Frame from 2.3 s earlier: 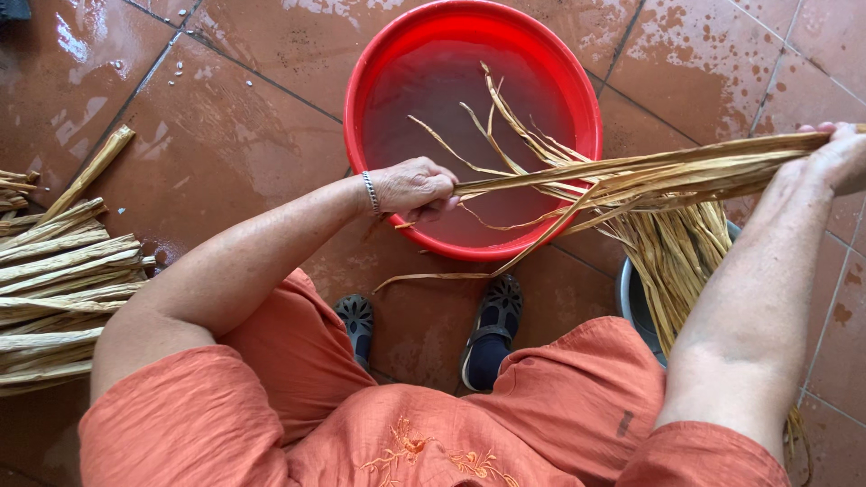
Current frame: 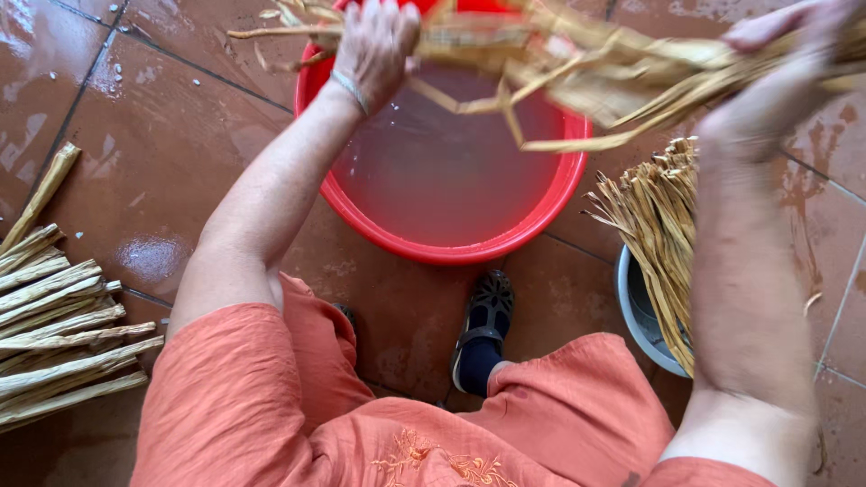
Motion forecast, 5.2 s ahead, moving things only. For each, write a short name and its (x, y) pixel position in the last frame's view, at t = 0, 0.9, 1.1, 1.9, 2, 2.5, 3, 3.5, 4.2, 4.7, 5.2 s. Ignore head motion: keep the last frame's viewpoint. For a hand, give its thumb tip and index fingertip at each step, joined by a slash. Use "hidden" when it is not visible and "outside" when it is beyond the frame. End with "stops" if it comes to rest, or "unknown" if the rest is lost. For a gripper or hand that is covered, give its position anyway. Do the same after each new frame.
small bundle of dried stalks: (582, 61) (430, 178) (441, 169) (418, 176) (412, 177) (442, 192) (444, 199) (434, 207) (618, 145) (590, 167) (627, 148)
left hand: (409, 76)/(415, 30) (365, 179)/(379, 139) (470, 162)/(464, 87) (554, 162)/(547, 142) (555, 154)/(547, 136) (567, 171)/(557, 149) (583, 165)/(577, 141) (565, 157)/(560, 141) (487, 168)/(488, 157) (409, 174)/(407, 170) (388, 154)/(381, 153)
right hand: (820, 13)/(770, 36) (512, 116)/(510, 112) (552, 88)/(552, 75) (591, 97)/(586, 63) (595, 98)/(606, 56) (598, 85)/(594, 77) (639, 40)/(603, 79) (589, 44)/(592, 88) outside outside/(859, 126) outside

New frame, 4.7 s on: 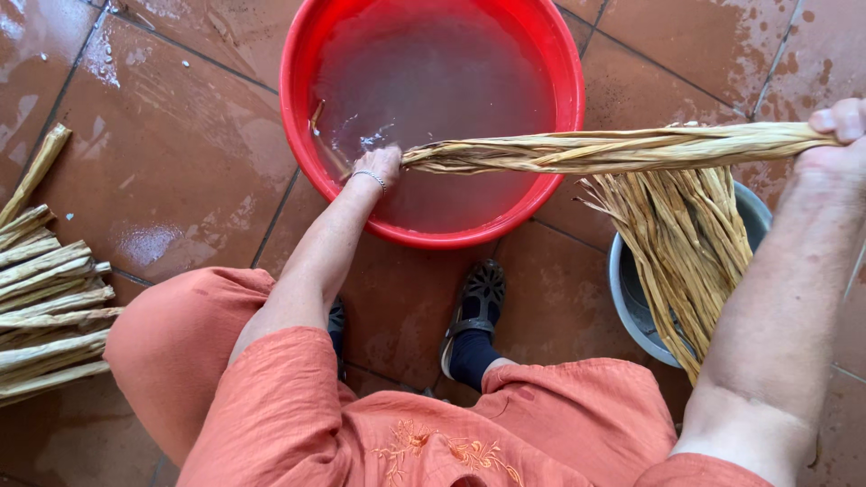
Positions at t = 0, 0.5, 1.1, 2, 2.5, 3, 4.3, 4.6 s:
small bundle of dried stalks: (582, 152) (618, 130) (573, 168) (607, 151) (589, 103) (509, 61) (332, 63) (591, 112)
left hand: (401, 161)/(400, 157) (380, 140)/(373, 140) (540, 219)/(552, 129) (371, 155)/(365, 127) (618, 110)/(608, 91) outside unknown
right hand: outside/(856, 104) outside/(864, 119) (852, 84)/(782, 106) outside unknown

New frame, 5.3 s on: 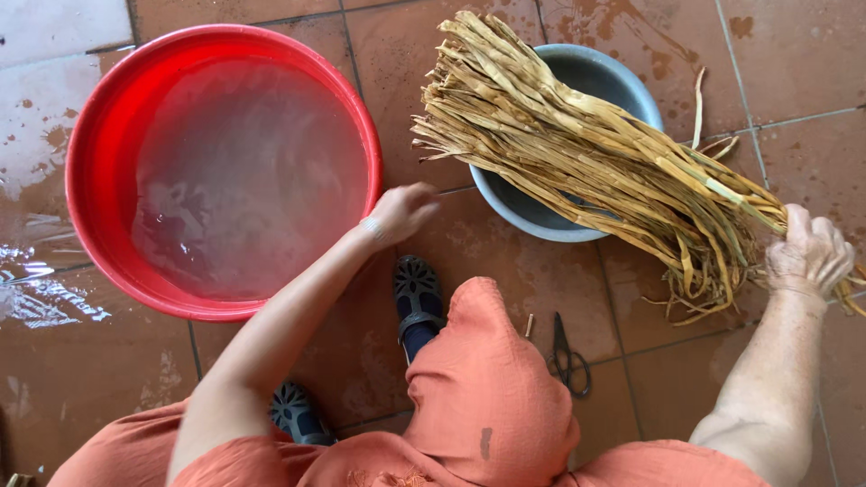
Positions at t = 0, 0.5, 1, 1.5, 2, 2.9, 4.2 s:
small bundle of dried stalks: (629, 135) (585, 111) hidden hidden hidden hidden hidden
red plastic basin: (223, 173) (223, 173) (228, 158) (199, 176) (164, 204) (131, 203) outside
left hand: (435, 208)/(434, 194) (396, 272)/(392, 260) (337, 248)/(358, 241) (242, 309)/(269, 299) (115, 341)/(151, 330) (120, 325)/(103, 344) outside
right hand: (793, 240)/(789, 223) (699, 199)/(705, 165) (413, 163)/(415, 138) (354, 125)/(349, 122) (315, 177)/(317, 174) (276, 144)/(277, 136) (36, 226)/(54, 220)

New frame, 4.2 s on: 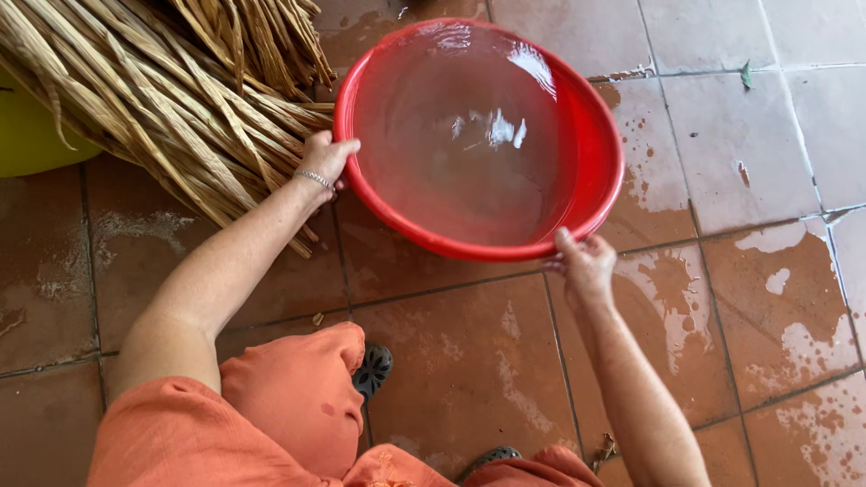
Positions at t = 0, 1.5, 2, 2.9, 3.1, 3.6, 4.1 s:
red plastic basin: (478, 139) (489, 85) (493, 83) (483, 170) (482, 207) (476, 218) (475, 229)
left hand: (358, 145)/(354, 146) (368, 73)/(366, 72) (375, 63)/(375, 65) (395, 257)/(378, 243) (399, 307)/(401, 295) (376, 258)/(368, 240) (374, 265)/(360, 232)
right hand: (565, 226)/(564, 231) (606, 150)/(607, 148) (608, 149)/(614, 139) (567, 261)/(582, 243) (570, 285)/(585, 268) (499, 321)/(508, 285) (414, 243)/(411, 220)

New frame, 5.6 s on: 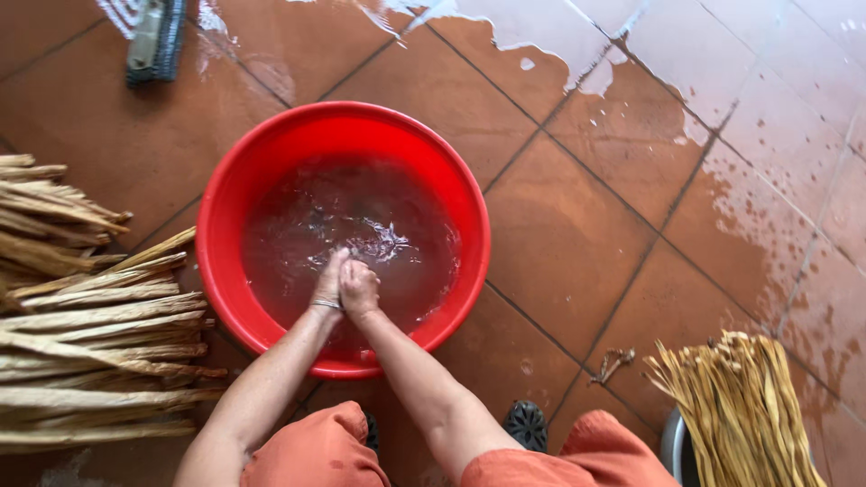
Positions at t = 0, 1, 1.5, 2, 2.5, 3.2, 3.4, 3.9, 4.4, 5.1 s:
grey metal basin: (724, 453) (724, 453) (724, 453) (724, 453) (681, 476) (650, 414) (630, 376) (637, 367) stops
large bunch of damp stalks: (741, 419) (741, 419) (741, 419) (741, 419) outside (693, 461) (657, 410) (650, 390) stops
left hand: (337, 243)/(359, 256) (370, 282)/(360, 287) (363, 284)/(362, 270) (344, 268)/(343, 247) (420, 290)/(425, 269) (417, 326)/(421, 312) (416, 322)/(421, 308) (438, 325)/(446, 310) (478, 329)/(484, 316) (531, 371)/(527, 363)
right hand: (339, 266)/(342, 265) (389, 304)/(389, 292) (547, 334)/(545, 308) outside outside (595, 455)/(605, 452) (564, 406)/(576, 402) (553, 421)/(556, 415) outside outside

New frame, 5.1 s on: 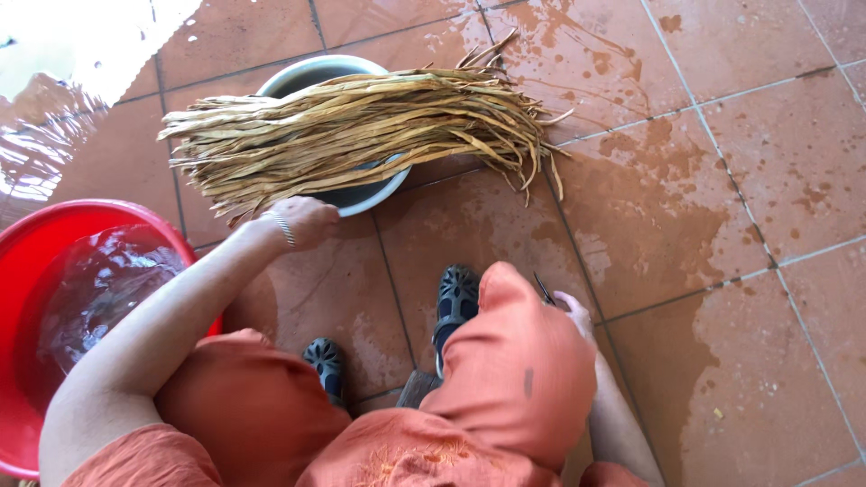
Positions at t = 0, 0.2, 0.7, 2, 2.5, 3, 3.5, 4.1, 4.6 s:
black scissors: (549, 296) (551, 271) (527, 236) (473, 193) (511, 227) (519, 225) (497, 201) (529, 208) (637, 305)
single dried stalk: hidden hidden hidden (366, 175) (366, 178) (369, 179) (385, 183) (430, 197) (519, 293)
left hand: (333, 227)/(333, 225) (383, 207)/(378, 207) (452, 117)/(457, 102) (459, 228)/(462, 216) (449, 217)/(451, 211) (447, 223)/(451, 219) (475, 241)/(483, 209) (387, 180)/(393, 176) (438, 294)/(430, 286)
right hand: (544, 302)/(548, 296) (545, 278)/(535, 277) (518, 261)/(527, 258) (462, 251)/(479, 230) (520, 262)/(507, 254) (534, 251)/(508, 255) (484, 232)/(486, 228) (530, 231)/(543, 221) (634, 306)/(652, 304)

